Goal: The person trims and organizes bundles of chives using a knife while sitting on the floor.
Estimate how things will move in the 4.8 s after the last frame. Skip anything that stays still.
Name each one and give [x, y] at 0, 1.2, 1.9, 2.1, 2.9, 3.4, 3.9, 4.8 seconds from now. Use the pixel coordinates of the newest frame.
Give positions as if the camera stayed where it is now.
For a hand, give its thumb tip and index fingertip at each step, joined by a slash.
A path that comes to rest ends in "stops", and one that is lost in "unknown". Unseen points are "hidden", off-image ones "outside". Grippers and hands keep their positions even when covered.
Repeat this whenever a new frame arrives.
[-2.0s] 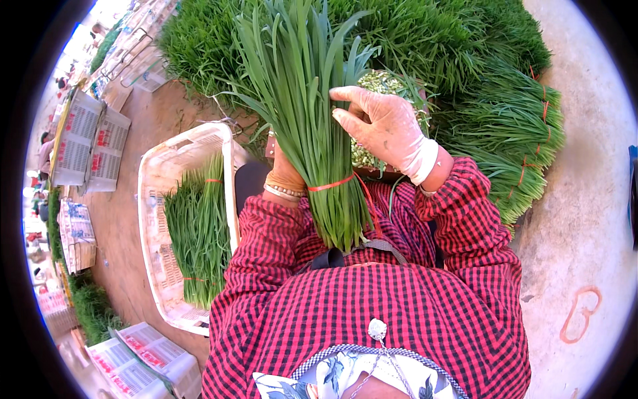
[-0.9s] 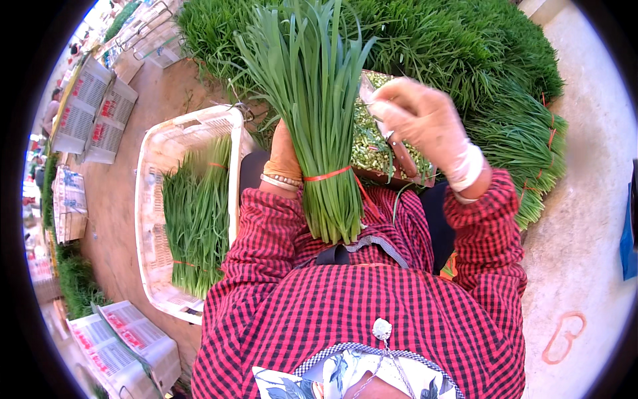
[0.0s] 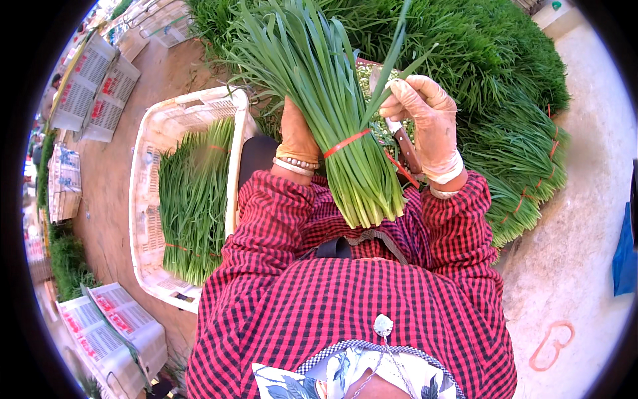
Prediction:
chive bundle tied with red band: [327, 110] [325, 119] [298, 113] [297, 113] [266, 123] [273, 112] [267, 125] [261, 134]
left hand: [291, 81]/[318, 71] [293, 92]/[322, 84] [276, 102]/[292, 92] [275, 101]/[293, 90] [226, 113]/[243, 89] [249, 102]/[258, 78] [240, 114]/[256, 96] [239, 114]/[261, 104]
right hand: [400, 85]/[394, 87] [361, 77]/[356, 82] [366, 162]/[367, 159] [362, 165]/[367, 163] [462, 178]/[463, 173] [332, 162]/[340, 156] [373, 243]/[370, 235] [359, 186]/[359, 179]

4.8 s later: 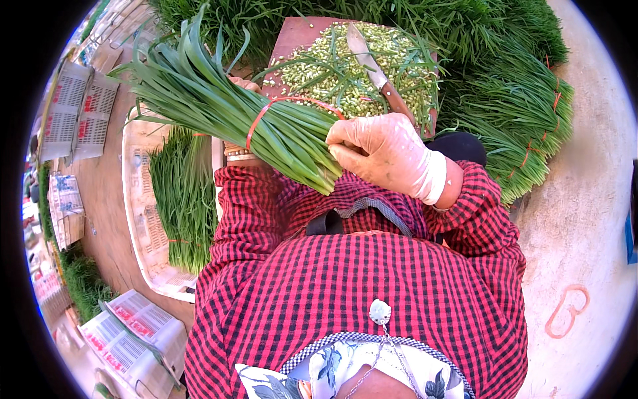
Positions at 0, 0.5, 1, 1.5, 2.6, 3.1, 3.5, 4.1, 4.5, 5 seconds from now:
chive bundle tied with red band: [234, 112] [205, 131] [214, 118] [218, 106] [331, 39] [334, 38] [336, 43] [332, 48] [275, 50] [394, 35]
left hand: [209, 97]/[228, 81] [176, 106]/[189, 87] [187, 104]/[199, 83] [180, 103]/[192, 78] [305, 55]/[305, 43] [315, 54]/[314, 41] [317, 60]/[315, 48] [304, 58]/[319, 53] [226, 52]/[255, 27] [339, 69]/[385, 88]
right hand: [339, 149]/[337, 142] [459, 135]/[461, 134] [327, 146]/[332, 142] [469, 120]/[474, 99] [401, 46]/[402, 52] outside [390, 8]/outside [406, 35]/[406, 31] [467, 55]/[471, 39] [433, 42]/[415, 24]

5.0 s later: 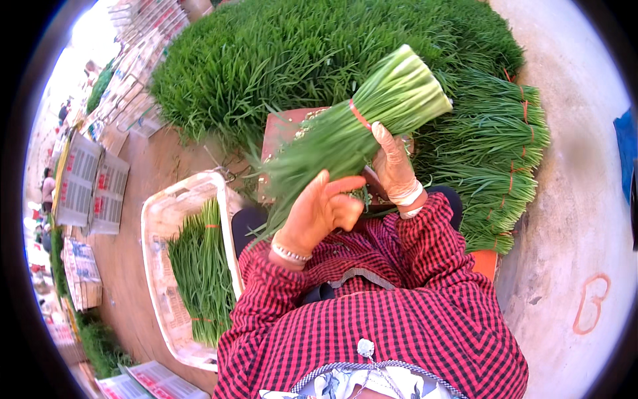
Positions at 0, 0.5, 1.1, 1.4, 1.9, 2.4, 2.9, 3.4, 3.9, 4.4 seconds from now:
chive bundle tied with red band: [349, 130] [329, 138] [212, 194] [204, 210] [128, 298] [192, 253] [204, 253] hidden hidden hidden
chive bundle tied with red band: hidden hidden hidden hidden hidden hidden hidden [470, 202] [476, 188] [479, 202]
left hand: [313, 170]/[351, 177] [360, 190]/[307, 135] [161, 219]/[167, 199] [170, 249]/[170, 232] [123, 288]/[116, 286] [199, 255]/[185, 252] [219, 248]/[214, 241] [207, 229]/[193, 224] [220, 226]/[208, 215] [277, 178]/[265, 164]
right hand: [379, 127]/[366, 111] [325, 150]/[325, 117] [348, 190]/[348, 157] [359, 181]/[354, 170] [358, 193]/[355, 187] [359, 210]/[355, 201] [342, 203]/[344, 195] [489, 234]/[493, 235] [490, 181]/[491, 196] [499, 205]/[501, 207]

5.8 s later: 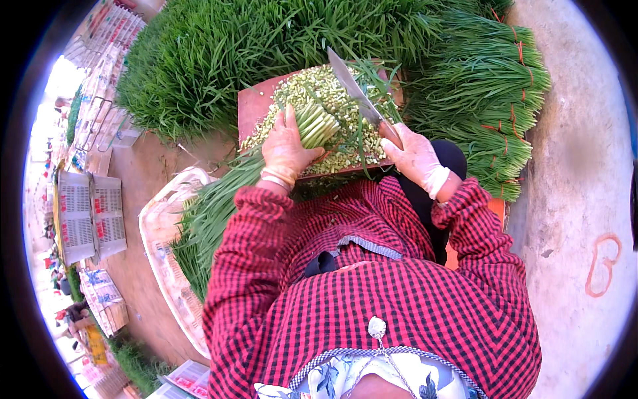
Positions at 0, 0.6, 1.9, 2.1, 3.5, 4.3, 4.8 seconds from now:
chive bundle tied with red band: [249, 172] [258, 177] [265, 169] [266, 142] [236, 155] [227, 165] [202, 173]
knife with wooden handle: [365, 103] [339, 123] [289, 151] stops
left hand: [320, 152]/[286, 106] [325, 151]/[302, 124] [288, 183]/[290, 135] [289, 163]/[285, 129] [194, 171]/[214, 142] [186, 179]/[199, 154] [169, 194]/[179, 167]
right hand: [382, 145]/[391, 138] [377, 161]/[388, 153] [319, 159]/[312, 106] [323, 176]/[317, 135] [310, 210]/[308, 204] [348, 225]/[353, 223] [303, 201]/[309, 188]

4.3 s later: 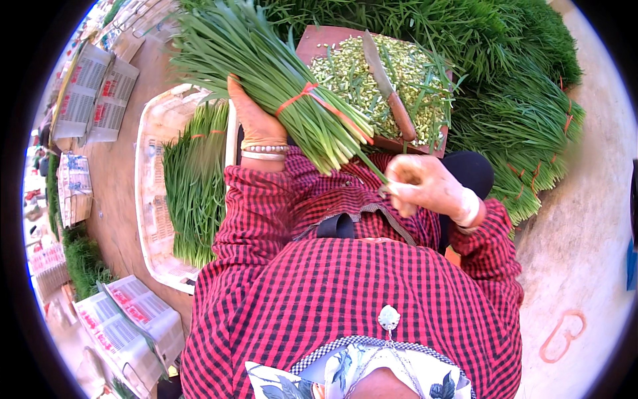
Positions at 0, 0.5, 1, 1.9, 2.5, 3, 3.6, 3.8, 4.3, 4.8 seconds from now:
chive bundle tied with red band: [271, 85] [242, 80] [273, 80] [256, 79] [234, 86] [259, 87] [256, 81] [256, 84] [265, 74] [373, 94]
left hand: [231, 73]/[257, 56] [207, 78]/[230, 59] [230, 71]/[254, 55] [229, 74]/[248, 59] [200, 84]/[226, 62] [218, 81]/[243, 64] [219, 76]/[243, 60] [220, 78]/[244, 62] [239, 62]/[259, 53] [324, 96]/[348, 118]
right hand: [391, 188]/[393, 188] [359, 143]/[365, 136] [336, 181]/[343, 187] [334, 138]/[347, 139] [371, 132]/[365, 118] [366, 127]/[368, 122] [333, 151]/[332, 139] [334, 153]/[337, 147] [361, 128]/[385, 68] [390, 108]/[364, 108]

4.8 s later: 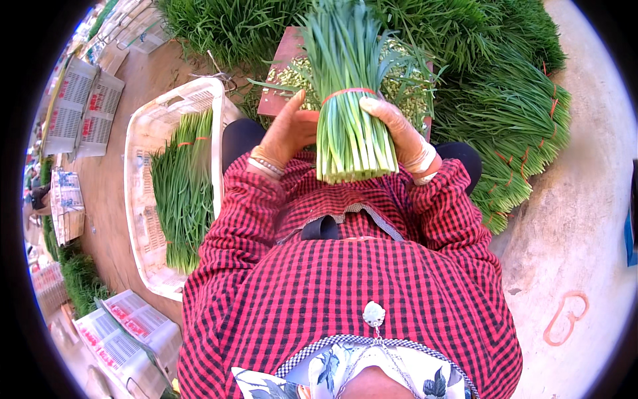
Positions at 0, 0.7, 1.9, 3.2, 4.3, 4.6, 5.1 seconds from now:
chive bundle tied with red band: [349, 88] [335, 61] [327, 64] [326, 71] [341, 80] [338, 73] [303, 63]
left hand: [303, 94]/[328, 115] [291, 47]/[306, 38] [312, 43]/[324, 37] [310, 55]/[309, 45] [319, 58]/[320, 50] [321, 55]/[326, 49] [265, 53]/[270, 46]
right hand: [367, 101]/[342, 103] [386, 43]/[391, 23] [330, 124]/[334, 78] [366, 103]/[351, 83] [369, 80]/[364, 63] [348, 77]/[356, 70] [445, 69]/[452, 58]

